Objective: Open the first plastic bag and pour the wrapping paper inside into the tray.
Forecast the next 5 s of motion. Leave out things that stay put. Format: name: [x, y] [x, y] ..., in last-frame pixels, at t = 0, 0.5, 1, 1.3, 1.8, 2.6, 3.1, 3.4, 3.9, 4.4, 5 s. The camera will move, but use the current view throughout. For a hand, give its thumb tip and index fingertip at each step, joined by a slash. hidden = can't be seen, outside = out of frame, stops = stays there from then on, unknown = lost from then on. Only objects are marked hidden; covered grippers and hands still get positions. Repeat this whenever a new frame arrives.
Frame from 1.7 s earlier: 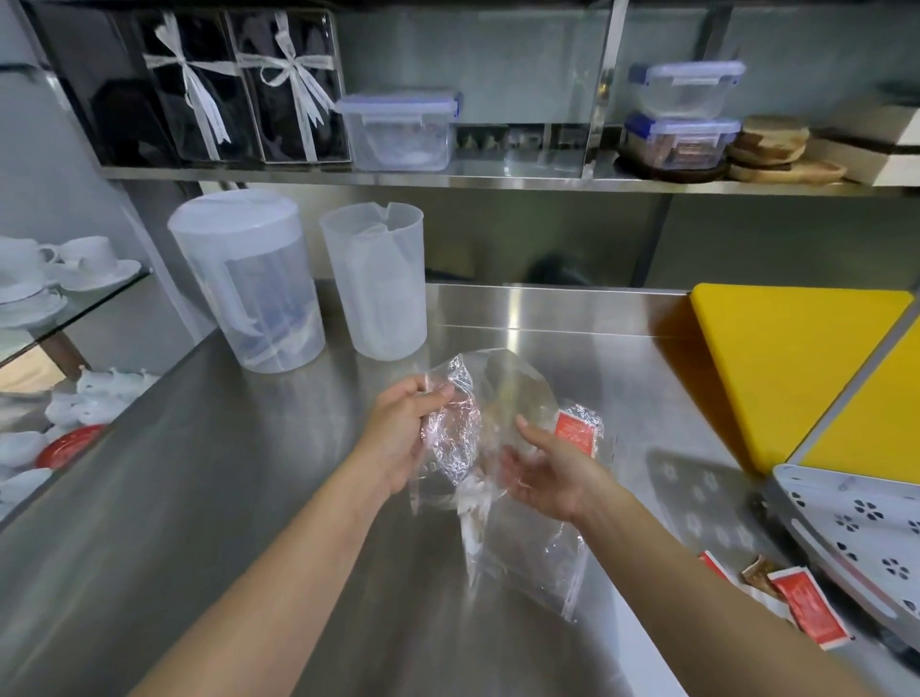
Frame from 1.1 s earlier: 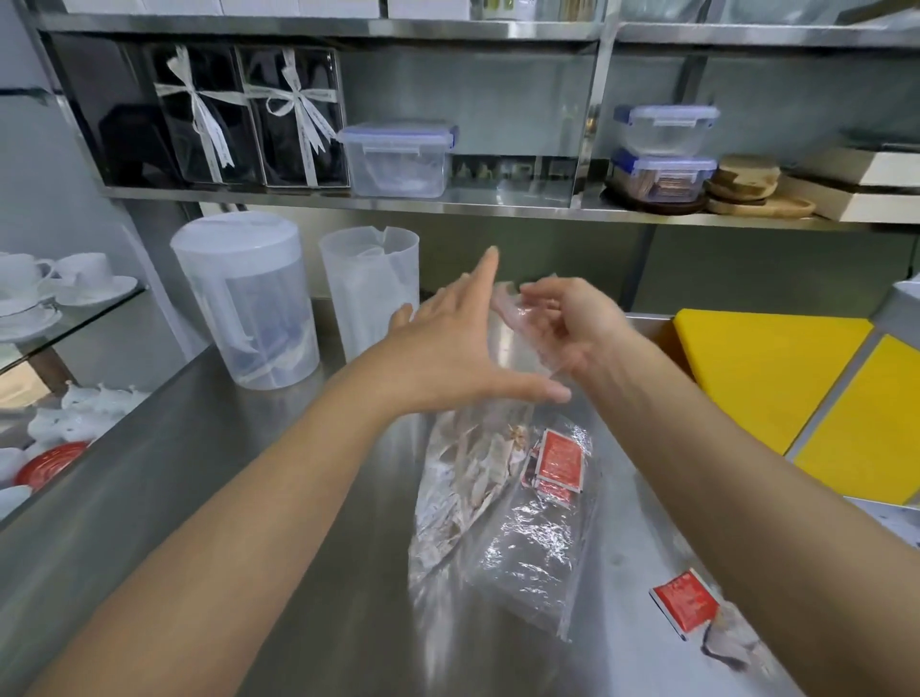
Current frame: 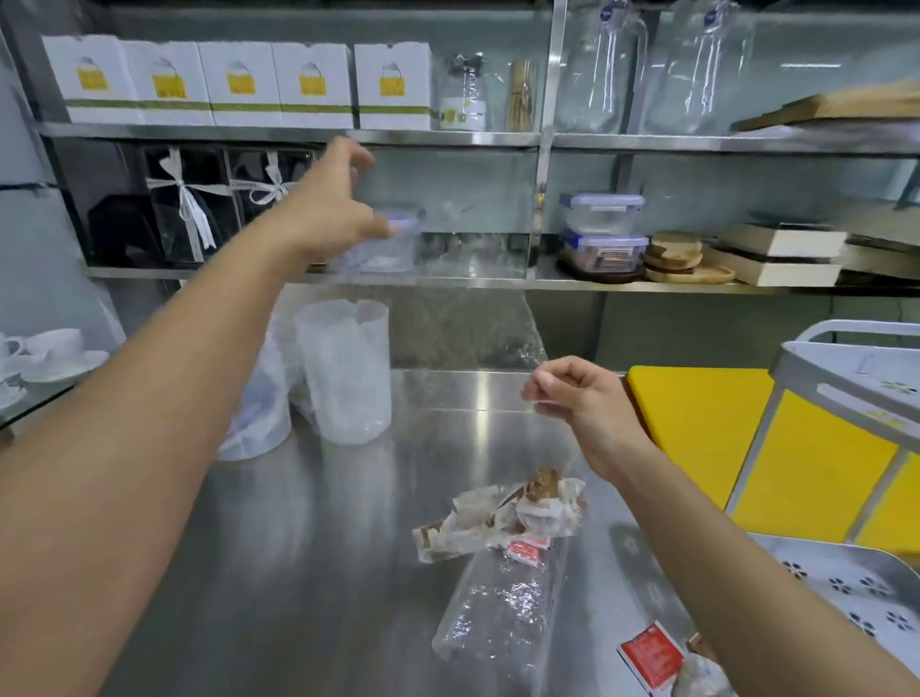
clear plastic bag (for paper wrappers): [453, 388] [485, 404] [473, 364] [504, 394] [551, 418] [704, 237] outside outside outside outside outside
bunch of white and brown paper wrappers: [503, 517] [509, 519] [544, 486] [576, 467] [580, 500] [737, 349] outside outside outside outside outside
left hand: [396, 224]/[376, 167] [538, 332]/[540, 331] [544, 265]/[534, 273] [497, 281]/[488, 284] [439, 319]/[437, 325] [689, 36]/[678, 50] outside outside outside outside outside
right hand: [537, 373]/[531, 380] [552, 375]/[546, 379] [628, 462]/[617, 463] [651, 416]/[645, 426] [671, 327]/[666, 339] outside outside outside outside outside outside

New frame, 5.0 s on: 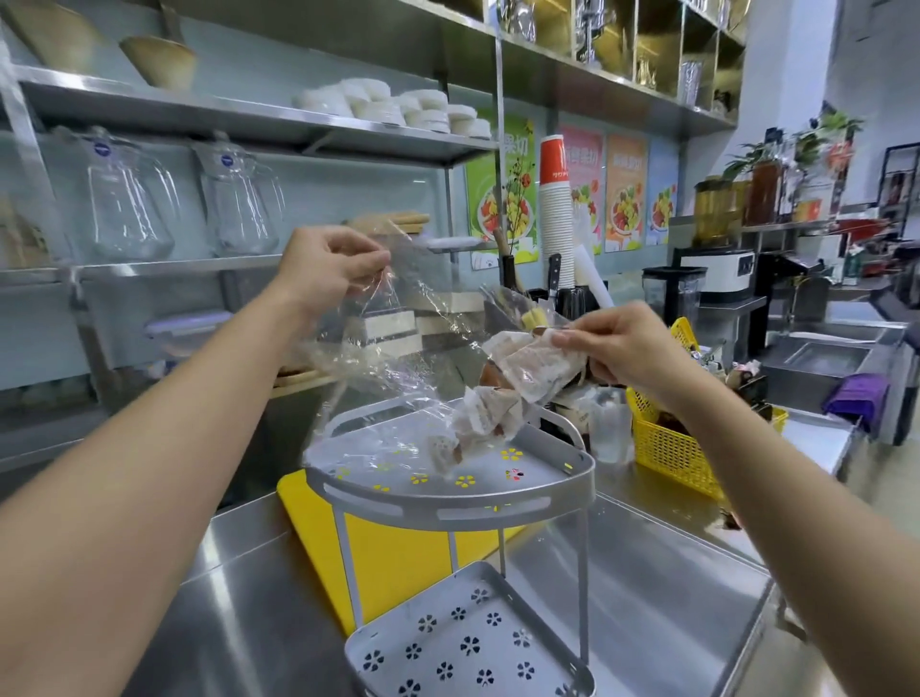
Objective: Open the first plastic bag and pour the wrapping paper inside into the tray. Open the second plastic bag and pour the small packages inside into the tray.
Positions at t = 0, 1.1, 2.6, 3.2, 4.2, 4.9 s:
clear plastic bag (for paper wrappers): [424, 359] [422, 314] [414, 296] [425, 220] hidden hidden
bunch of white and brown paper wrappers: [506, 388] [489, 368] [446, 456] stops
left hand: [387, 261]/[387, 257] [314, 265]/[325, 274] [337, 329]/[336, 341] [321, 292]/[317, 291] outside unknown
right hand: [552, 335]/[549, 349] [546, 193]/[543, 197] [530, 332]/[532, 330] [533, 269]/[560, 245] outside outside

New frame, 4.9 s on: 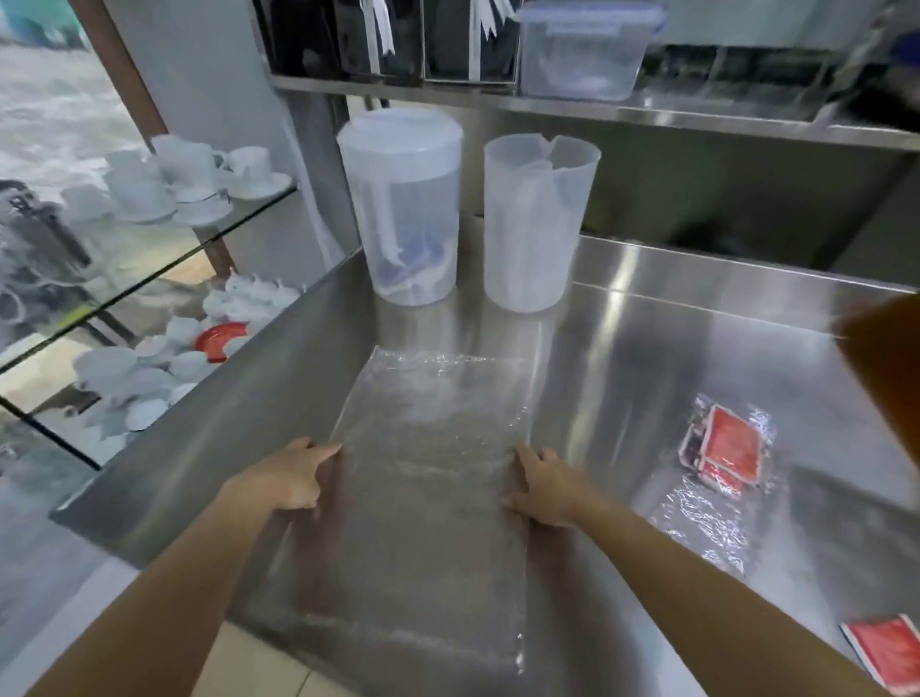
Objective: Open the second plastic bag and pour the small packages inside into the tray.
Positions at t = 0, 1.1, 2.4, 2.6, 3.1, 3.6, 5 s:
clear plastic bag (for paper wrappers): [424, 496] [585, 525] stops
clear plastic bag (for red packets): [712, 489] [742, 512] [690, 531] [715, 540] [761, 489] [851, 353] outside
bunch of small red packets: [726, 448] [708, 453] [627, 459] [643, 471] [681, 467] [664, 456] outside
left hand: [310, 501]/[333, 446] [674, 532]/[670, 533] [642, 526]/[646, 534] [658, 491]/[617, 443] [732, 406]/[743, 418] [861, 217]/[870, 220] outside
right hand: [501, 496]/[517, 455] [737, 573]/[722, 574] [731, 553]/[760, 560] [748, 539]/[764, 541] [799, 406]/[770, 415] [841, 398]/[815, 421] outside

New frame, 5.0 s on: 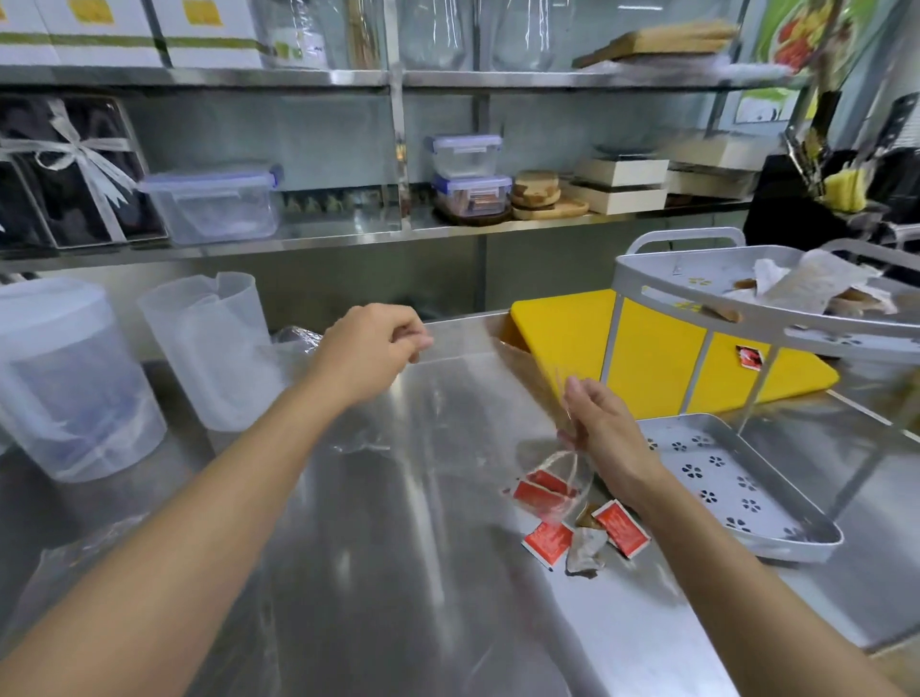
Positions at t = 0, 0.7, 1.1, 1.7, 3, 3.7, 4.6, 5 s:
clear plastic bag (for red packets): [446, 410] [563, 397] [661, 399] [739, 444] [746, 445] [761, 464] [729, 463] [712, 483]
bunch of small red packets: [543, 493] [590, 516] [635, 509] [661, 521] [654, 479] [661, 485] [652, 477] [653, 475]
left hand: [429, 337]/[422, 350] [496, 367]/[463, 323] [606, 487]/[607, 531] [654, 502]/[625, 492] [635, 451]/[637, 450] [651, 481]/[648, 467] [640, 447]/[629, 446] [623, 480]/[627, 477]
right hand: [560, 375]/[555, 406] [607, 449]/[608, 453] [683, 449]/[687, 459] [735, 505]/[734, 509] [747, 495]/[694, 457] [747, 505]/[730, 490] [806, 491]/[810, 478] [811, 498]/[813, 465]

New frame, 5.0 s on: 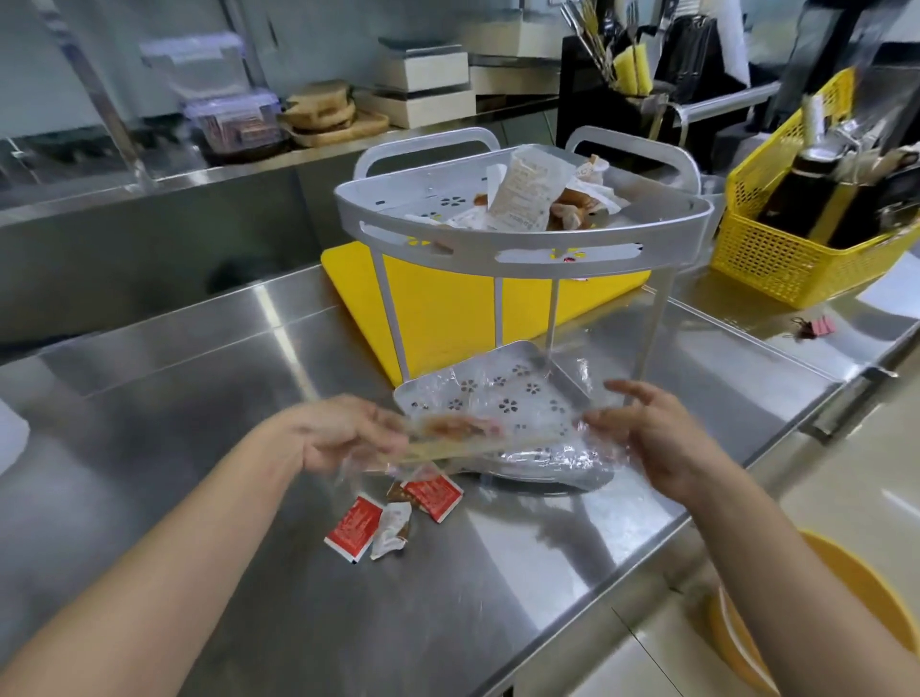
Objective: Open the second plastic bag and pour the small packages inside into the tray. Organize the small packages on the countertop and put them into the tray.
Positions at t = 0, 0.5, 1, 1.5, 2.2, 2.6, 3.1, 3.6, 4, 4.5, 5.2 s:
clear plastic bag (for red packets): [496, 431] [488, 537] [491, 587] [484, 525] [393, 621] outside outside outside outside stops
bunch of small red packets: [457, 428] [476, 422] stops
single red packet with white edges: [354, 527] [354, 527] [354, 527] [354, 527] [354, 527] [354, 527] [354, 527] [354, 527] [354, 527] [354, 527] [372, 500]
left hand: [402, 454]/[420, 443] [426, 436]/[425, 448] [390, 499]/[403, 481] [413, 410]/[416, 410] [262, 588]/[247, 563] outside outside outside outside [312, 551]/[292, 505] [330, 543]/[308, 503]
right hand: [582, 426]/[590, 387] [576, 462]/[567, 476] [592, 486]/[582, 495] [595, 424]/[589, 430] [481, 464]/[481, 450] [229, 526]/[181, 473] outside outside [71, 601]/[86, 527] [343, 551]/[361, 497] [360, 508]/[377, 507]

